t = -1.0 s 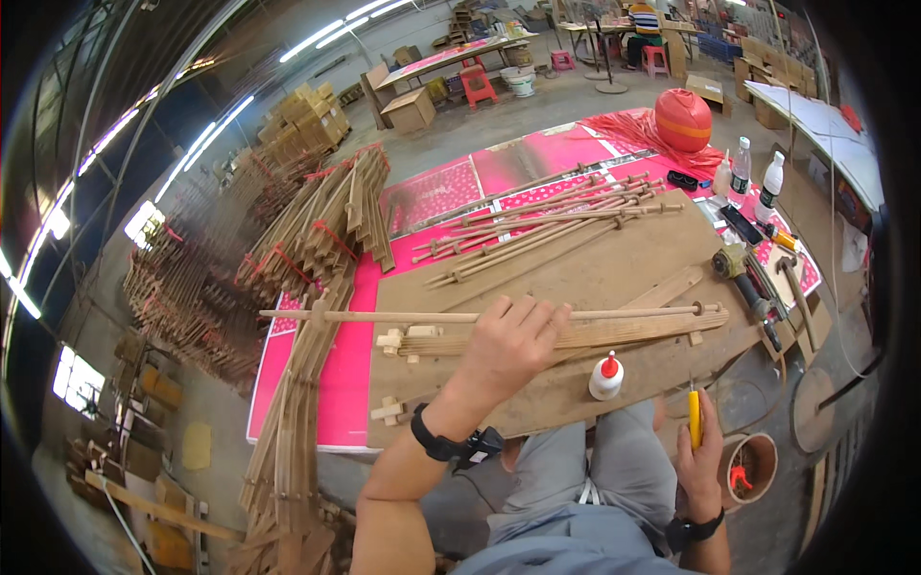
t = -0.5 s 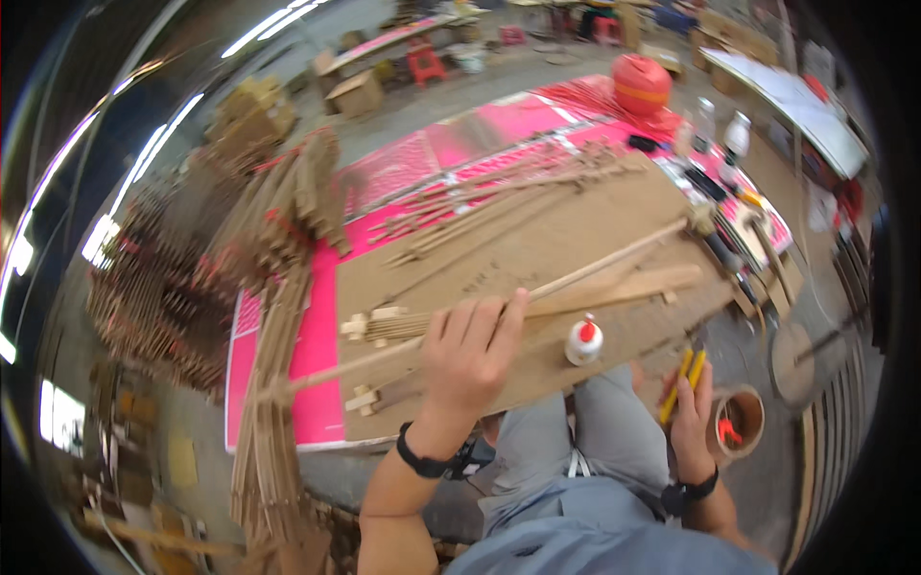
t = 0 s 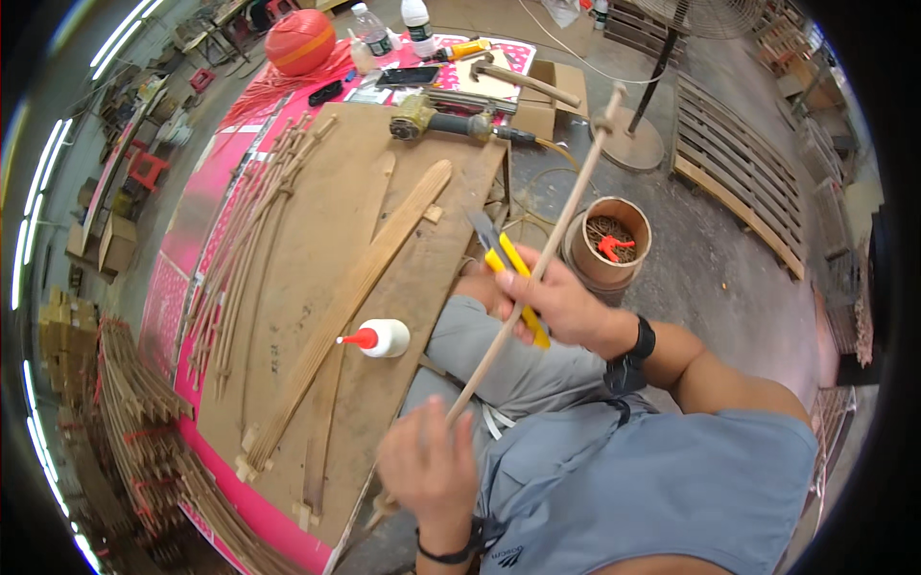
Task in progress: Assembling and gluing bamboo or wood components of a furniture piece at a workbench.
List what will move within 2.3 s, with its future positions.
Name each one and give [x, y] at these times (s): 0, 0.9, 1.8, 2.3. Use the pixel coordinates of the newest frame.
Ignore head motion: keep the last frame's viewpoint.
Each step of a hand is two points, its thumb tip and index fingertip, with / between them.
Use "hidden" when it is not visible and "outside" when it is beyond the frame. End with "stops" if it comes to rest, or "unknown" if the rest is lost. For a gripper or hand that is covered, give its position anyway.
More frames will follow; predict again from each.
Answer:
long wooden rod with disc collars: [514, 316] [436, 254] [442, 253] [443, 245]
yellow utility knife: [511, 276] [506, 287] [473, 326] [458, 325]
left hand: [450, 417]/[435, 400] [443, 413]/[451, 416] [449, 404]/[445, 393] [449, 398]/[447, 385]
right hand: [502, 272]/[485, 272] [498, 269]/[491, 289] [451, 339]/[469, 349] [453, 337]/[471, 352]

